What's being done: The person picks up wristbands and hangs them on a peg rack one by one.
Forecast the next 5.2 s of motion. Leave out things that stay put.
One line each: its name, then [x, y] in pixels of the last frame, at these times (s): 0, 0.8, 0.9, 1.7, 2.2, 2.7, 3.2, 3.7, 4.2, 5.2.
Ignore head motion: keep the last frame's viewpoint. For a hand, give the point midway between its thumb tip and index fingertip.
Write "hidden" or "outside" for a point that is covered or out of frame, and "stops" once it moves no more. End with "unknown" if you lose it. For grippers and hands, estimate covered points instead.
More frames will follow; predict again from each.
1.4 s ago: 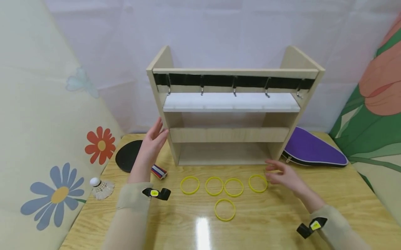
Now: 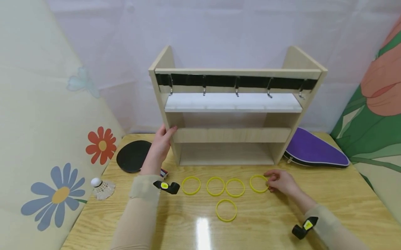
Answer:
yellow wristband: [259, 183] [256, 176] [255, 174] [242, 160] [225, 151] [214, 139] [201, 126] [188, 115] [179, 102] [175, 105]
right hand: [251, 179] [251, 173] [250, 170] [237, 157] [222, 147] [213, 138] [201, 127] [188, 117] [178, 109] [174, 112]

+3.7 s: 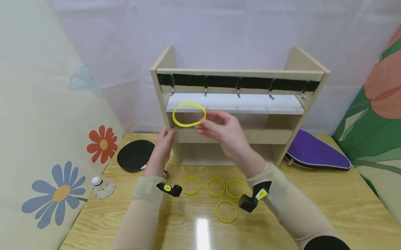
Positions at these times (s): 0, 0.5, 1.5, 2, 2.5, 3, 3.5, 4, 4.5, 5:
yellow wristband: [189, 115] [180, 102] [176, 105] stops
right hand: [189, 118] [179, 109] [175, 112] [179, 118] [188, 133] [203, 145] [214, 157] [221, 166] [226, 172] [228, 177]

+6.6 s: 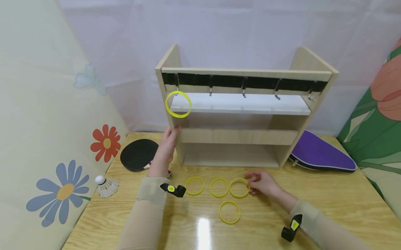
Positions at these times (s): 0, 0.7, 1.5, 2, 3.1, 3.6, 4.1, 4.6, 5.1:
yellow wristband: [239, 187] [241, 180] [242, 170] [242, 164] [231, 151] [226, 141] [220, 127] [217, 116] [217, 106]
right hand: [233, 179] [235, 174] [238, 167] [238, 161] [228, 149] [223, 141] [218, 130] [215, 120] [213, 112]

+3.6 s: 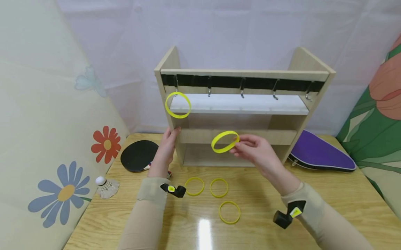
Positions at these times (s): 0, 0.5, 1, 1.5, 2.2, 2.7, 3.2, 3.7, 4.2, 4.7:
yellow wristband: [225, 142] [220, 127] [216, 117] [216, 106] [213, 103] [212, 105] stops
right hand: [222, 141] [217, 130] [214, 121] [212, 112] [210, 110] [206, 113] [206, 116] [211, 131] [215, 149] [219, 166]

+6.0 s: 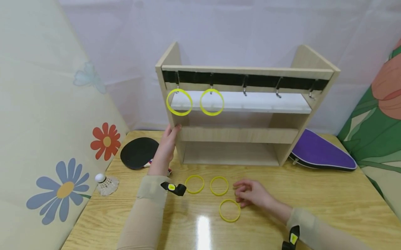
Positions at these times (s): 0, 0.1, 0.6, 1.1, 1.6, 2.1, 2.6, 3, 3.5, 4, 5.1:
yellow wristband: [229, 210] [229, 210] [229, 210] [229, 211] [229, 211] [229, 208] [232, 203] [234, 199] [239, 190] [243, 181] [253, 160]
right hand: [221, 188] [221, 189] [220, 193] [220, 198] [221, 198] [222, 198] [225, 196] [228, 192] [231, 184] [237, 176] [248, 158]

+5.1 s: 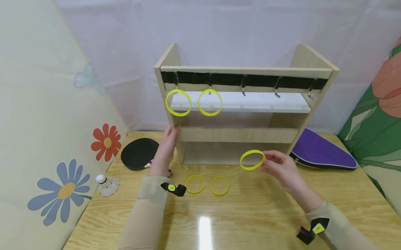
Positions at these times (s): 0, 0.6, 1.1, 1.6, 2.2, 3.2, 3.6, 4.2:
yellow wristband: [253, 160] [253, 148] [254, 133] [255, 119] [249, 106] [244, 102] stops
right hand: [248, 158] [249, 146] [250, 133] [251, 120] [244, 108] [238, 107] [238, 108] [237, 112]

